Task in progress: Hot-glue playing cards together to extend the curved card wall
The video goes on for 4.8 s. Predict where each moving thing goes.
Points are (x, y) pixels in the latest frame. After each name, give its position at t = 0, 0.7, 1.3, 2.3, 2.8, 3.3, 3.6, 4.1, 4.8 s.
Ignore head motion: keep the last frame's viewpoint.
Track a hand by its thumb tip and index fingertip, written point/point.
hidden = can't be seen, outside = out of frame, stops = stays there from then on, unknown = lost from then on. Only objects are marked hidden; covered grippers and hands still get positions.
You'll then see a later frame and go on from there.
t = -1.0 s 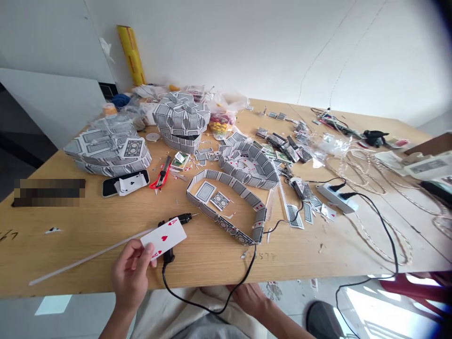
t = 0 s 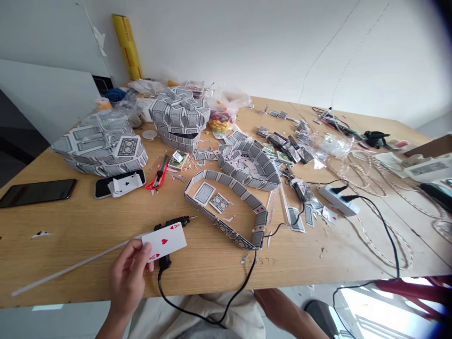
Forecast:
ace of hearts playing card: (165, 241) (210, 285) (222, 253) (208, 257) (210, 264) (226, 251) (246, 191) (234, 181) (239, 174)
black hot glue gun with red trigger: (168, 229) (168, 229) (165, 232) (160, 223) (160, 223) (160, 223) hidden hidden hidden
left hand: (149, 243)/(146, 255) (184, 286)/(198, 279) (164, 246)/(158, 242) (199, 251)/(197, 239) (202, 253)/(198, 247) (216, 240)/(214, 230) (233, 176)/(244, 157) (226, 173)/(237, 155) (227, 175)/(242, 153)

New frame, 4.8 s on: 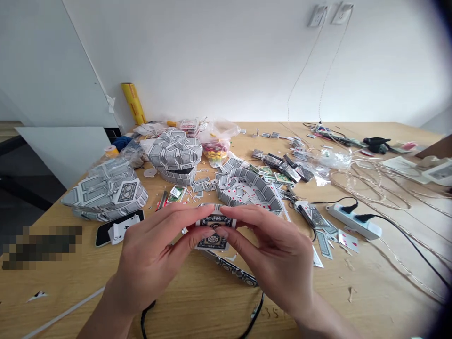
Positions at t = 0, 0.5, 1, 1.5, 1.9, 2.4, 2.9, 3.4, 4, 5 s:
ace of hearts playing card: (214, 231) (217, 222) (218, 218) (217, 217) (215, 218) (215, 226) (217, 225) (212, 224) (215, 232) (212, 239)
left hand: (206, 229)/(213, 211) (206, 224)/(216, 211) (205, 225)/(219, 213) (205, 226)/(219, 215) (210, 221)/(213, 212) (211, 221)/(213, 212) (213, 215)/(212, 206) (212, 214)/(213, 215) (216, 217)/(216, 219) (214, 217)/(213, 226)
right hand: (221, 231)/(221, 214) (227, 224)/(220, 214) (226, 225)/(219, 215) (227, 220)/(216, 214) (228, 220)/(219, 215) (227, 220)/(220, 218) (226, 218)/(225, 214) (223, 221)/(218, 215) (225, 222)/(221, 220) (219, 228)/(218, 237)

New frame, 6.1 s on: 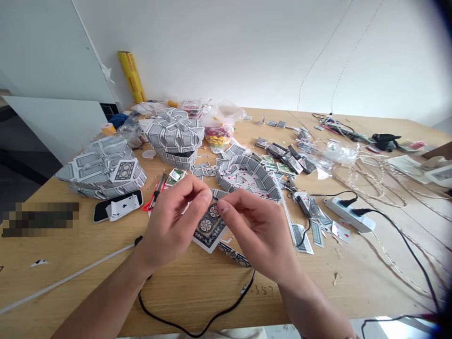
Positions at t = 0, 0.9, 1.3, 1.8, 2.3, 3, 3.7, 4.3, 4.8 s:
ace of hearts playing card: (210, 224) (210, 222) (214, 221) (215, 226) (219, 215) (189, 246) (193, 261) (171, 268) (183, 257)
left hand: (209, 190)/(205, 209) (209, 190)/(205, 209) (209, 192)/(208, 209) (209, 195)/(205, 217) (212, 192)/(208, 212) (173, 234)/(173, 239) (201, 272)/(196, 252) (193, 274)/(168, 247) (197, 265)/(176, 247)
right hand: (217, 209)/(218, 220) (218, 204)/(222, 219) (223, 205)/(226, 220) (224, 202)/(230, 225) (231, 194)/(250, 222) (207, 244)/(209, 252) (200, 261)/(188, 252) (189, 262)/(187, 249) (209, 239)/(205, 229)

